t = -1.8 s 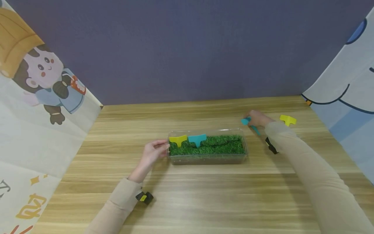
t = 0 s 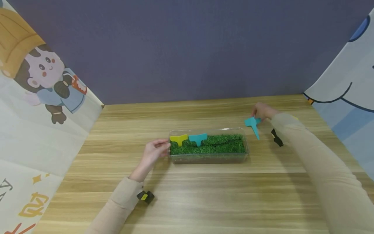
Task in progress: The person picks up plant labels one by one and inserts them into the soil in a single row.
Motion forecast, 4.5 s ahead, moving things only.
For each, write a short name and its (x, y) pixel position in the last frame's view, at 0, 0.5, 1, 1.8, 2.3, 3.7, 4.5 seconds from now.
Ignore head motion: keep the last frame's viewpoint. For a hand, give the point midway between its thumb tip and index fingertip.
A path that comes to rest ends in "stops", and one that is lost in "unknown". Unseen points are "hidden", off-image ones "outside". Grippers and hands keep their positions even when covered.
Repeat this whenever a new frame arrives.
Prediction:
teal T-shaped plant label: (253, 124) (252, 121) (253, 115) (249, 105) (239, 108) (218, 131) (216, 135)
right hand: (258, 117) (257, 114) (260, 107) (259, 100) (249, 104) (227, 127) (225, 131)

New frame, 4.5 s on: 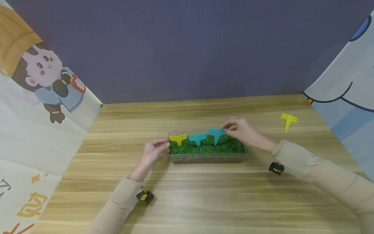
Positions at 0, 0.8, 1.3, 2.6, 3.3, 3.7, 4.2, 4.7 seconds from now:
right hand: (225, 131) (224, 133) (223, 134) (222, 137) (236, 129) (245, 124) (261, 120) (275, 118)

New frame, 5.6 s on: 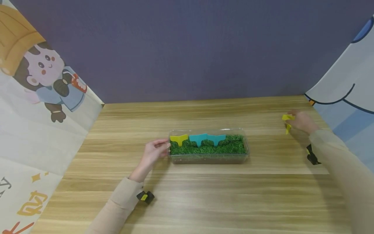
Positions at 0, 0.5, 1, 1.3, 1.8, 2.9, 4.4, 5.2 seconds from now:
yellow T-shaped plant label: (289, 121) (288, 121) (289, 121) (289, 122) (290, 123) (294, 127) (267, 112) (249, 121)
right hand: (291, 117) (292, 118) (292, 118) (293, 119) (293, 122) (299, 120) (270, 106) (253, 117)

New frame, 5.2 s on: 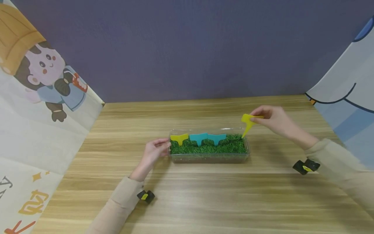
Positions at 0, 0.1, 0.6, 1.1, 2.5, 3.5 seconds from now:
yellow T-shaped plant label: (250, 122) (248, 123) (243, 125) (241, 128) (236, 137) (235, 138)
right hand: (253, 117) (252, 118) (246, 122) (244, 125) (241, 137) (238, 138)

